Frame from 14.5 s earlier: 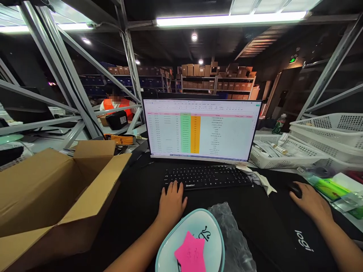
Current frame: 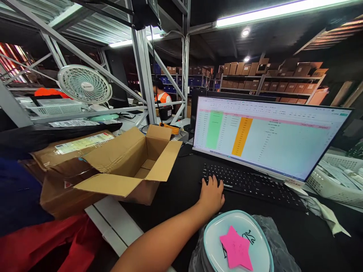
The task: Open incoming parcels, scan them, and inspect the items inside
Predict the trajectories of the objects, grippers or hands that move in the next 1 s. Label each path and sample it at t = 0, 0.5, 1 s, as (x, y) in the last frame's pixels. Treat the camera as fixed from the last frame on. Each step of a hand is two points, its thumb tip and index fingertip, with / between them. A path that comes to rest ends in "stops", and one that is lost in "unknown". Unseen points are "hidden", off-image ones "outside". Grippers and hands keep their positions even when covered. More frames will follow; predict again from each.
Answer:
stack of teal-rimmed plates with pink star note: (237, 243) (237, 243) (245, 247)
left hand: (223, 196)/(222, 180) (224, 194)/(222, 180) outside/(245, 215)

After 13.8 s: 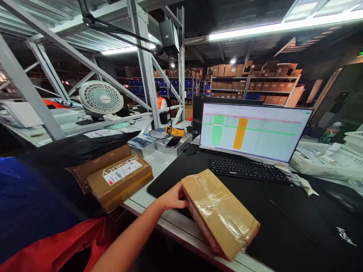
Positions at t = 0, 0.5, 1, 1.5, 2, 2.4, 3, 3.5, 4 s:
small taped cardboard parcel: (219, 212) (219, 201) (219, 201) (216, 200) (213, 200) (213, 203) (215, 202) (216, 200) (220, 203)
thin black utility knife: (290, 221) (291, 219) (292, 217) (292, 215) (206, 162) (177, 166) (273, 219) hidden hidden
left hand: (189, 205)/(197, 178) (204, 193)/(209, 183) (206, 207)/(207, 184) (205, 207)/(205, 188) (208, 204)/(206, 190) (211, 206)/(205, 193) (213, 197)/(211, 190) (211, 197)/(209, 192) (209, 197)/(206, 199)

